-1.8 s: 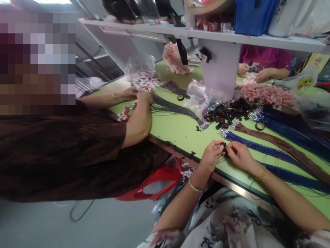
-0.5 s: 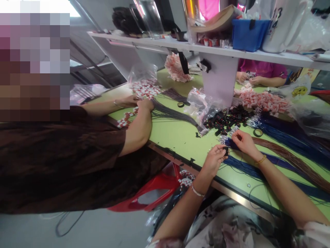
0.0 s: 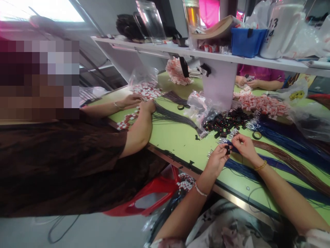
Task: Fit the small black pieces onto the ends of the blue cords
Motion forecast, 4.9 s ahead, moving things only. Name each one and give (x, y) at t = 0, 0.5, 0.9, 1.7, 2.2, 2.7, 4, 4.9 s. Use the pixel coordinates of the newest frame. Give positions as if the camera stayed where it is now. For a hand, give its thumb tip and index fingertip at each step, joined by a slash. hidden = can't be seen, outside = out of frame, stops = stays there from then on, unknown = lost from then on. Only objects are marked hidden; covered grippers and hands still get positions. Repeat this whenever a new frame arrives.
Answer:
blue cord with metal tip: (232, 143) (232, 151) (232, 151) (232, 154) hidden hidden hidden hidden
brown cord with metal tip: hidden hidden hidden hidden hidden (238, 137) (235, 152) hidden
left hand: (228, 149)/(227, 146) (228, 150)/(227, 146) (228, 150)/(227, 146) (232, 152)/(229, 149) (235, 151)/(232, 148) (234, 151)/(232, 148) (234, 153)/(231, 150) (273, 234)/(281, 230)
right hand: (233, 141)/(233, 144) (234, 153)/(235, 156) (234, 153)/(236, 156) (234, 154)/(235, 158) (247, 139)/(248, 141) (241, 138)/(240, 140) (237, 153)/(237, 156) (233, 158)/(233, 159)

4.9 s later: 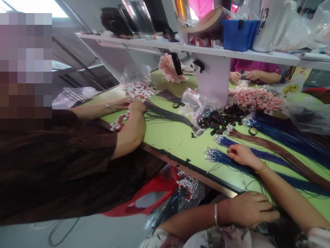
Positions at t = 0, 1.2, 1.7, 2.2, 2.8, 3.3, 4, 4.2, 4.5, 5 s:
small black piece: hidden (214, 139) (223, 147) (224, 150) (222, 152) (223, 153) (226, 151) stops
blue cord with metal tip: hidden hidden hidden hidden hidden (224, 135) (230, 151) stops
left hand: (268, 225)/(276, 221) (216, 142)/(214, 137) (222, 148)/(223, 143) (225, 151)/(223, 146) (224, 153)/(222, 150) (225, 153)/(223, 149) (225, 151)/(225, 147) (226, 152)/(225, 148) (226, 152)/(225, 148) (228, 152)/(225, 149)
right hand: (229, 154)/(230, 155) (226, 149)/(227, 150) (229, 153)/(230, 155) (228, 154)/(230, 156) (232, 143)/(231, 145) (226, 134)/(227, 137) (233, 153)/(234, 157) stops

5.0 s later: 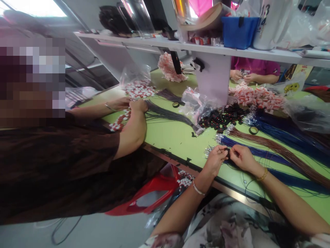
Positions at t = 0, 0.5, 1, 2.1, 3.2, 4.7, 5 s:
brown cord with metal tip: hidden hidden (237, 135) (233, 151) hidden hidden hidden
left hand: (229, 152)/(226, 149) (231, 151)/(229, 148) (230, 151)/(228, 148) (229, 151)/(227, 148) (270, 228)/(279, 235) (220, 146)/(220, 140) (221, 148)/(221, 142)
right hand: (232, 153)/(234, 157) (237, 141)/(237, 145) (238, 136)/(238, 138) (235, 151)/(236, 154) (228, 155)/(229, 156) (228, 149)/(229, 153) (229, 152)/(230, 155)

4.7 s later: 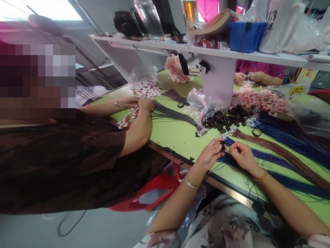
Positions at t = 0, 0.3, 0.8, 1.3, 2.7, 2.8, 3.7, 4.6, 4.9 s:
small black piece: (223, 145) (224, 147) (226, 149) (224, 155) (225, 151) (225, 151) (227, 151) (230, 153) (231, 152)
blue cord with metal tip: (228, 149) (229, 149) (229, 150) (226, 156) hidden hidden hidden hidden hidden
blue cord with metal tip: hidden hidden hidden hidden (228, 137) (228, 139) (231, 153) (232, 154) hidden
left hand: (223, 146)/(222, 141) (224, 149)/(224, 142) (226, 151)/(225, 145) (226, 155)/(224, 150) (226, 151)/(225, 148) (226, 151)/(224, 147) (227, 152)/(226, 147) (232, 154)/(230, 149) (234, 152)/(231, 149)
right hand: (230, 150)/(231, 154) (231, 152)/(233, 156) (231, 153)/(232, 157) (228, 158)/(229, 162) (229, 137)/(229, 139) (229, 140)/(230, 142) (232, 152)/(236, 159) (234, 152)/(235, 157) (245, 139)/(245, 140)

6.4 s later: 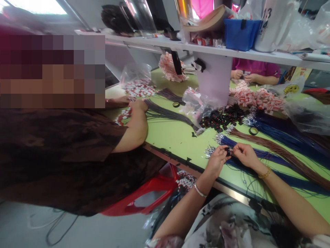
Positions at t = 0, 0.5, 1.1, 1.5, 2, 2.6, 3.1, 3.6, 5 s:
small black piece: hidden hidden hidden hidden hidden hidden (208, 133) (211, 144) (220, 156)
blue cord with metal tip: hidden hidden hidden hidden hidden hidden (219, 150) (220, 151) (222, 156)
left hand: (229, 152)/(227, 148) (228, 153)/(226, 149) (229, 153)/(228, 149) (230, 154)/(229, 150) (262, 221)/(272, 213) (220, 133)/(221, 131) (211, 135)/(211, 131) (211, 143)/(210, 139) (220, 152)/(219, 149)
right hand: (234, 151)/(235, 155) (234, 151)/(237, 156) (233, 151)/(234, 155) (234, 152)/(235, 155) (226, 161)/(227, 162) (229, 159)/(229, 160) (222, 152)/(222, 154) (224, 152)/(224, 156) (225, 156)/(225, 159)

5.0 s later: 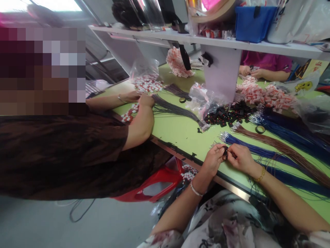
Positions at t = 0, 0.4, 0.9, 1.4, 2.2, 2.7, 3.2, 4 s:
small black piece: (225, 153) (225, 154) (226, 151) (228, 149) (229, 149) (230, 151) (232, 148) (233, 148)
blue cord with metal tip: hidden hidden hidden (230, 137) (233, 149) (232, 152) hidden hidden
left hand: (226, 149)/(224, 146) (226, 150)/(224, 147) (227, 148)/(226, 146) (228, 148)/(227, 145) (228, 147)/(228, 144) (231, 149)/(229, 146) (232, 147)/(231, 144) (234, 147)/(232, 144)
right hand: (230, 154)/(230, 157) (229, 154)/(230, 158) (240, 140)/(241, 142) (232, 137)/(233, 140) (235, 151)/(236, 153) (235, 152)/(234, 154) (239, 140)/(239, 144) (237, 133)/(236, 135)

